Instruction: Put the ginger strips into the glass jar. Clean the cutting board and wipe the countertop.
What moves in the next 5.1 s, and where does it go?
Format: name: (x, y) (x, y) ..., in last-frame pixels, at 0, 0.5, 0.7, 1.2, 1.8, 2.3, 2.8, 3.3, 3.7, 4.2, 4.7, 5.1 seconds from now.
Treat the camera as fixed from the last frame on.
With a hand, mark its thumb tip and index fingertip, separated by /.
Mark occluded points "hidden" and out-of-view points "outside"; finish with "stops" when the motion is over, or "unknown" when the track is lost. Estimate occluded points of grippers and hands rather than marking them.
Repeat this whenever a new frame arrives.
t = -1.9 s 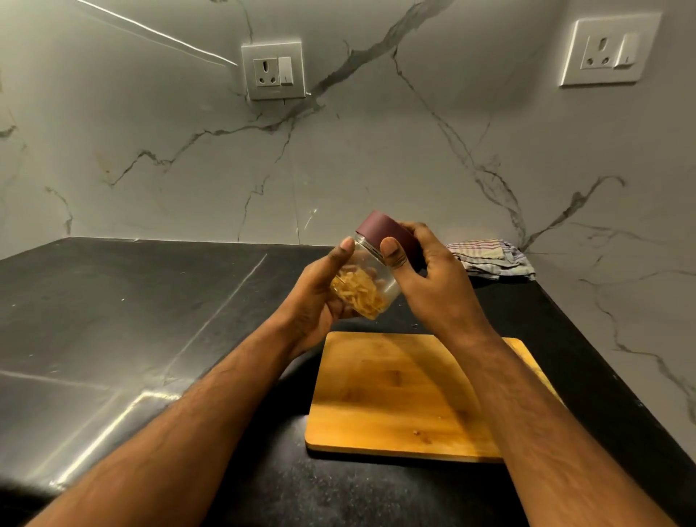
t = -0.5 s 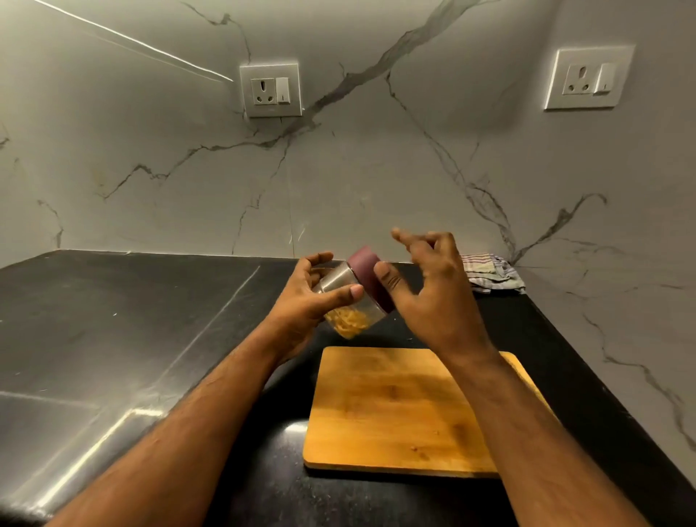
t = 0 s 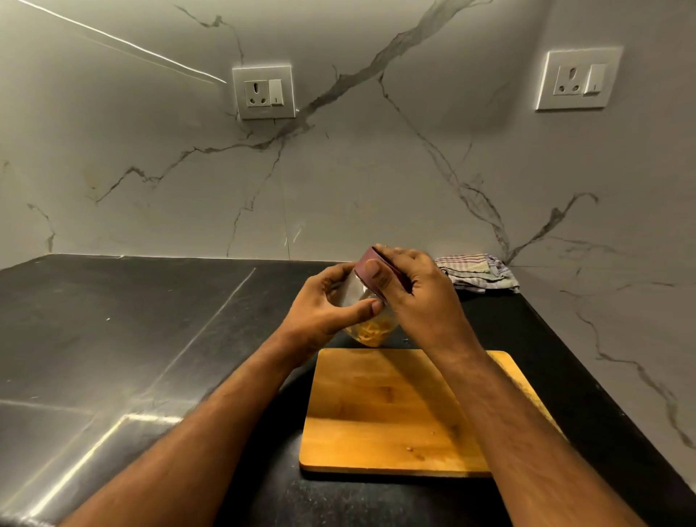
glass jar with maroon lid: (371, 299) (371, 303) (375, 303) (385, 305) (385, 305) (385, 305) (385, 305) (385, 305) (385, 305) hidden hidden hidden
wooden cutting board: (422, 409) (422, 409) (422, 409) (422, 409) (441, 435) outside outside outside outside outside outside outside
knife with green handle: hidden hidden hidden (571, 478) (530, 437) outside outside outside outside outside outside outside
left hand: (380, 307)/(370, 269) (382, 318)/(366, 282) (381, 318)/(353, 282) (378, 394)/(314, 345) (403, 479)/(343, 429) outside outside outside outside outside outside outside
right hand: (375, 266)/(380, 240) (370, 295)/(361, 267) (373, 295)/(373, 261) (443, 383)/(435, 353) (544, 455)/(545, 414) outside/(652, 516) outside unknown

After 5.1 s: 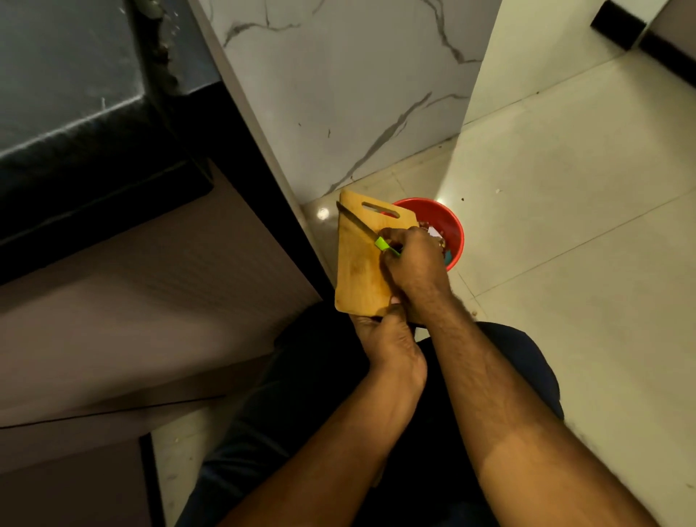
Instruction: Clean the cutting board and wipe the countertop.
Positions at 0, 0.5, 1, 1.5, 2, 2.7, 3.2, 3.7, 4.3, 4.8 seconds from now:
wooden cutting board: (373, 259) (372, 248) (374, 230) (376, 208) (355, 203) (374, 199) (368, 192) (372, 192) (359, 185) (380, 196)
knife with green handle: (377, 239) (402, 237) (407, 246) (415, 245) (405, 234) (414, 227) (411, 225) (400, 209) (414, 213) (397, 193)
left hand: (407, 299)/(380, 284) (388, 290)/(360, 276) (379, 262)/(355, 251) (353, 222)/(349, 218) (336, 207)/(331, 209) (338, 187)/(344, 193) (334, 183)/(335, 187) (339, 177)/(344, 182) (336, 180)/(336, 187) (329, 190)/(339, 200)
right hand: (387, 249)/(382, 229) (407, 244)/(412, 231) (407, 247)/(414, 234) (426, 262)/(422, 235) (422, 255)/(406, 229) (424, 238)/(423, 222) (431, 237)/(417, 218) (413, 221)/(405, 200) (415, 235)/(418, 204) (414, 210)/(409, 177)

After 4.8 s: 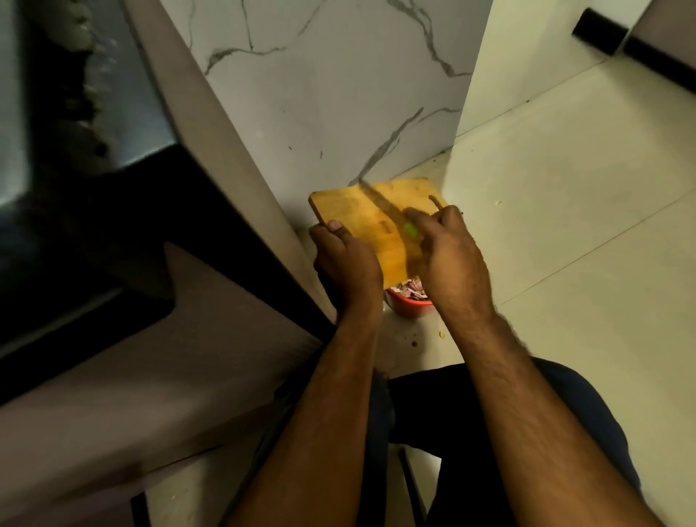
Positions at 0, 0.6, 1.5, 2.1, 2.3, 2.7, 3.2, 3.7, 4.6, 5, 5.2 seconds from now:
wooden cutting board: (385, 226) (488, 308) outside hidden hidden outside hidden outside outside stops
knife with green handle: (403, 223) (497, 310) hidden hidden hidden hidden hidden outside outside outside outside
left hand: (328, 223)/(339, 232) (384, 313)/(396, 307) unknown
right hand: (423, 240)/(415, 204) (527, 344)/(516, 293) unknown

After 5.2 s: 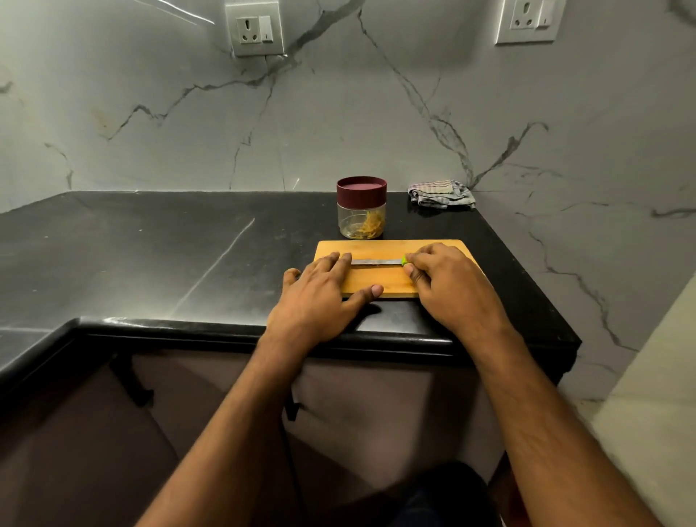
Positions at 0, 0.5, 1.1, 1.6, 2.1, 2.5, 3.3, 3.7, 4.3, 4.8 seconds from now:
glass jar with maroon lid: (361, 209) (361, 209) (361, 209) (361, 209) (361, 209) (361, 209) (361, 209) (361, 209) (371, 204) (308, 190)
left hand: (377, 284)/(348, 249) (379, 269)/(347, 226) (370, 207)/(334, 192) (381, 95)/(336, 94) outside outside (348, 70)/(323, 35) (383, 138)/(360, 114) (389, 184)/(376, 164) (314, 181)/(299, 152)
right hand: (407, 264)/(407, 255) (402, 267)/(412, 230) (393, 215)/(409, 199) (381, 127)/(397, 104) outside outside (369, 60)/(395, 19) (386, 120)/(399, 89) (377, 148)/(389, 123) (313, 162)/(316, 166)

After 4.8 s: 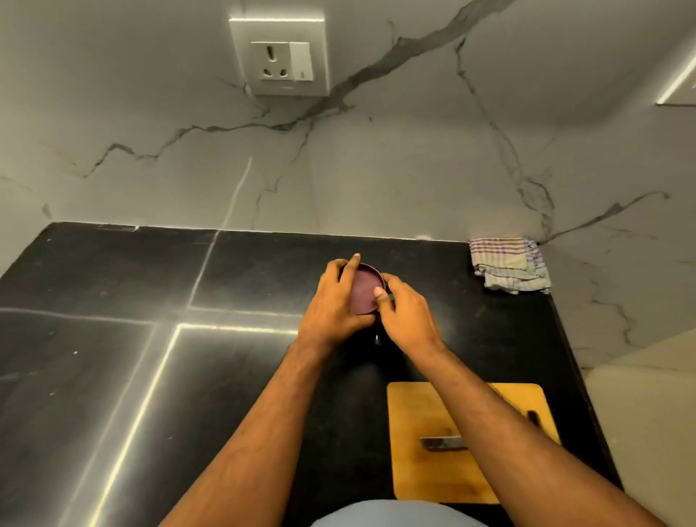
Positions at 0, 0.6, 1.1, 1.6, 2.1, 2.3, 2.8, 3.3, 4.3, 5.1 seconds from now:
glass jar with maroon lid: (365, 293) (325, 288) (331, 285) stops
knife with green handle: (457, 443) (457, 443) (457, 443) (457, 443) (457, 443) (487, 437) (422, 361) (333, 271) stops
left hand: (380, 312)/(356, 255) (338, 306)/(303, 264) (339, 305)/(302, 268) (418, 402)/(405, 360) (467, 446)/(452, 414) (460, 429)/(448, 413) (390, 356)/(381, 357) (294, 282)/(290, 279) (427, 405)/(399, 369) (426, 373)/(404, 389)
right hand: (379, 287)/(378, 276) (319, 306)/(330, 263) (320, 300)/(344, 255) (423, 364)/(430, 351) (493, 428)/(491, 421) (501, 440)/(499, 424) (438, 365)/(432, 358) (354, 266)/(342, 264) (468, 393)/(462, 358) (508, 397)/(520, 369)

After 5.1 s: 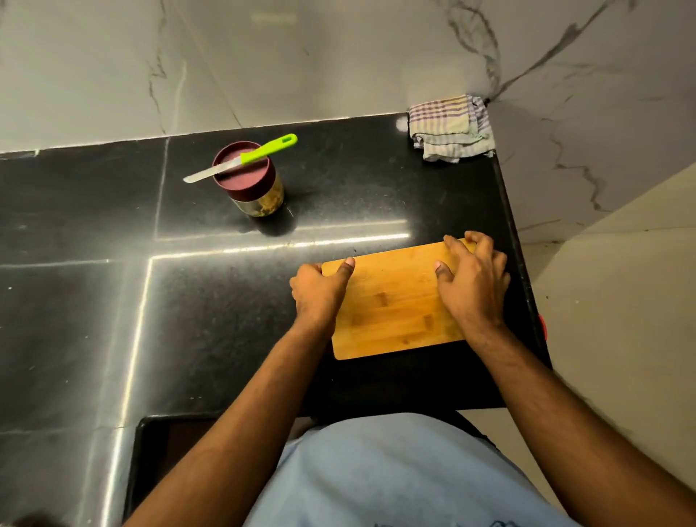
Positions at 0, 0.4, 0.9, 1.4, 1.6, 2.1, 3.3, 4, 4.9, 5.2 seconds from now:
wooden cutting board: (408, 299) (386, 270) (398, 232) (403, 238) (402, 239) (402, 243) (407, 246) stops
checked kitchen cloth: (450, 128) (450, 128) (453, 126) (449, 136) (421, 127) (378, 240) (375, 234) (416, 220) (456, 234) (370, 252)
left hand: (351, 253)/(335, 273) (330, 243)/(307, 232) (330, 211)/(334, 219) (339, 232)/(333, 231) (338, 233)/(333, 232) (328, 231)/(333, 242) stops
right hand: (437, 266)/(451, 237) (415, 235)/(423, 212) (420, 151)/(424, 124) (430, 141)/(430, 132) (421, 121)/(427, 113) (368, 216)/(384, 194) (353, 222)/(356, 208) (391, 214)/(394, 188) (436, 245)/(431, 212) (353, 257)/(346, 235)

